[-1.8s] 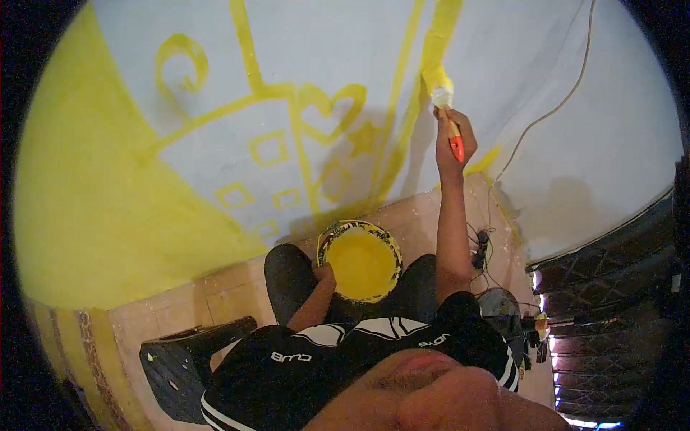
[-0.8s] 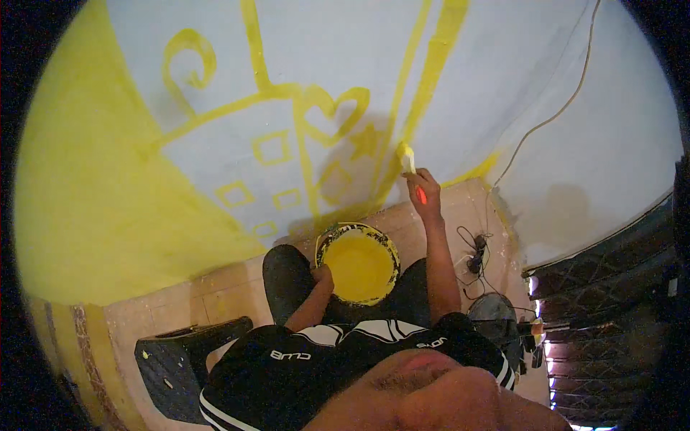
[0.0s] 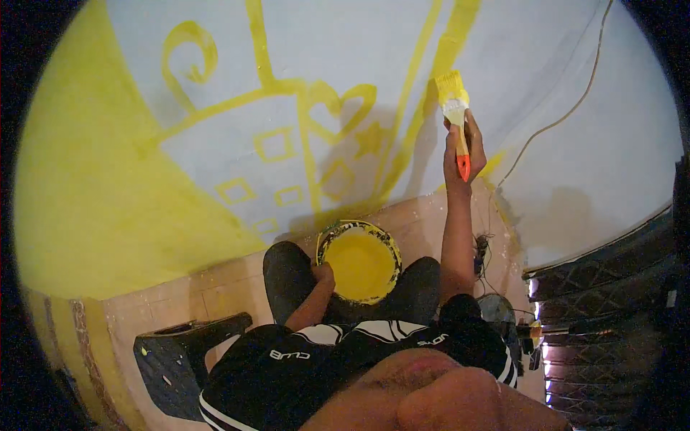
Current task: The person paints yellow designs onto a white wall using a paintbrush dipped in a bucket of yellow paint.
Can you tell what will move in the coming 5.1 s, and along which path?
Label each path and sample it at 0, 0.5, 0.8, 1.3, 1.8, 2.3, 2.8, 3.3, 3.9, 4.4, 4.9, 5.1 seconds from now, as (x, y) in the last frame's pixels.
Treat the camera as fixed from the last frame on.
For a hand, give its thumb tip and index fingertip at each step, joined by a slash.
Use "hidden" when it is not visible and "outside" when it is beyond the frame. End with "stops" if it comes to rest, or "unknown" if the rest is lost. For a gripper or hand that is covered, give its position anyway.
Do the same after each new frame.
paintbrush with orange-tipped handle: (457, 122) (421, 149) (411, 169) (403, 185) (422, 160) (497, 55) (451, 112) (418, 163) (451, 121) (457, 102) (420, 167) (413, 180)
right hand: (455, 127)/(465, 113) (420, 155)/(426, 144) (408, 174)/(415, 163) (401, 189)/(406, 179) (421, 163)/(425, 154) (497, 60)/(496, 54) (450, 119)/(448, 113) (417, 168)/(416, 161) (451, 126)/(448, 124) (453, 109)/(451, 107) (419, 173)/(416, 172) (412, 187)/(408, 186)

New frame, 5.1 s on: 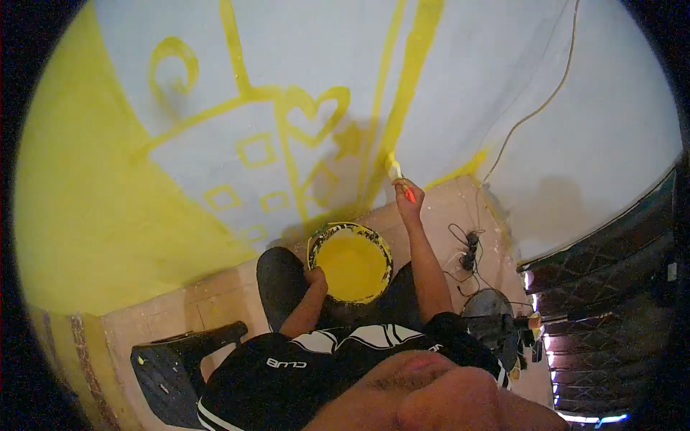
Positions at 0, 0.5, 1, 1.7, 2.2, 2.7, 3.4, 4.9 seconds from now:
paintbrush with orange-tipped handle: (399, 179) (411, 153) (405, 205) (393, 228) (393, 233) (366, 250) (364, 249) (366, 255)
left hand: (318, 267)/(311, 269) (315, 265)/(312, 268) (320, 270)/(318, 273) (317, 268)/(314, 270) (316, 270)/(311, 271) (322, 268)/(316, 262) (313, 253)/(314, 252) (356, 268)/(360, 266)
right hand: (398, 186)/(395, 185) (408, 159)/(406, 159) (415, 209)/(411, 207) (408, 223)/(406, 225) (404, 233)/(397, 233) (378, 245)/(372, 247) (377, 245)/(372, 245) (377, 251)/(373, 251)

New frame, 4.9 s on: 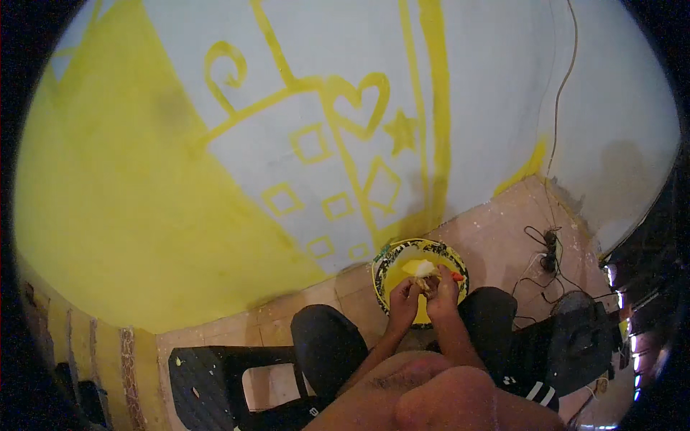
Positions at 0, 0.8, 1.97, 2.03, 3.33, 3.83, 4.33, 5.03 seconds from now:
paintbrush with orange-tipped handle: (431, 270) (436, 271) (426, 275) (435, 273) (469, 279) hidden hidden (567, 262)
black bucket of yellow paint: (422, 282) (422, 282) (422, 282) (422, 282) (420, 286) (419, 284) (416, 283) (435, 271)
left hand: (419, 285)/(424, 282) (426, 287)/(425, 281) (404, 291)/(406, 297) (408, 287)/(408, 292) (397, 316)/(382, 308) (406, 314)/(384, 311) (410, 307)/(386, 310) (431, 303)/(406, 305)
right hand: (442, 265)/(439, 265) (448, 267)/(444, 268) (446, 273)/(440, 272) (449, 273)/(444, 272) (489, 284)/(482, 280) unknown

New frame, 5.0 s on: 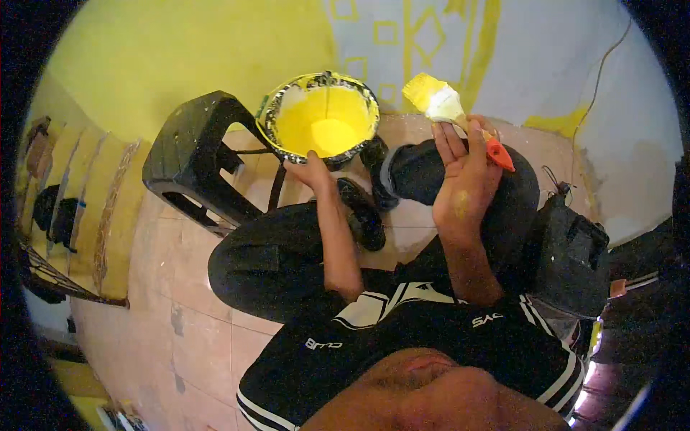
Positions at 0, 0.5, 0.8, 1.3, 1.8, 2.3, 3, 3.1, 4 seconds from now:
paintbrush with orange-tipped handle: (454, 114) (434, 119) (459, 104) (449, 76) (368, 85) (349, 81) (359, 62) (362, 68) (316, 118)
black bucket of yellow paint: (320, 120) (322, 124) (310, 125) (308, 122) (301, 124) (296, 128) (297, 125) stops
left hand: (309, 155)/(286, 156) (305, 158)/(283, 153) (297, 157)/(277, 162) (297, 155)/(278, 158) (293, 163)/(282, 167) (295, 169)/(281, 175) (277, 135)/(261, 142) (278, 136)/(267, 144) (267, 127)/(271, 134)
right hand: (475, 127)/(472, 116) (454, 124)/(447, 119) (479, 111)/(470, 105) (462, 77)/(458, 75) (381, 74)/(378, 77) (360, 72)/(359, 75) (358, 43)/(360, 50) (372, 52)/(369, 59) (307, 119)/(320, 113)

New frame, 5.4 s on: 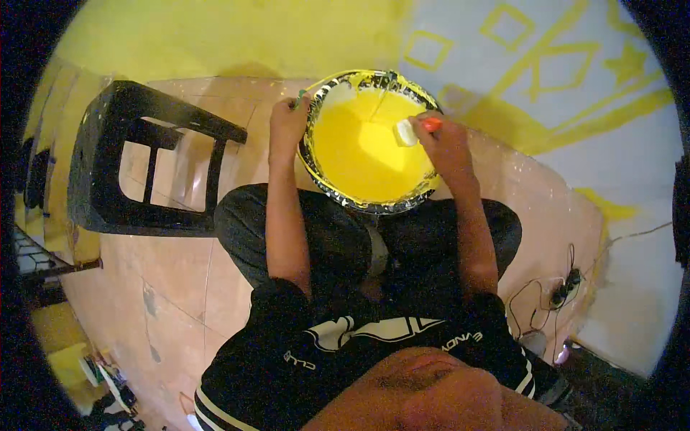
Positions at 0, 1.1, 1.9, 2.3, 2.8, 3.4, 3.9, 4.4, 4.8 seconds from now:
paintbrush with orange-tipped handle: (412, 130) (392, 169) (451, 105) (467, 111) (449, 142) (484, 121) (484, 149) (479, 147) (476, 144)
black bucket of yellow paint: (372, 142) (368, 143) (370, 140) (369, 138) (365, 139) (363, 138) (354, 141) stops
left hand: (307, 98)/(301, 114) (308, 90)/(310, 102) (298, 98)/(291, 104) (296, 101)/(284, 105) (294, 100)/(282, 103) (292, 102)/(281, 106) (284, 108)/(272, 111) stops
right hand: (416, 124)/(422, 121) (397, 169)/(399, 169) (485, 116)/(476, 110) (501, 124)/(490, 110) (472, 144)/(467, 143) (492, 139)/(490, 138) (485, 159)/(487, 160) (477, 157)/(482, 160) (474, 154)/(479, 158)

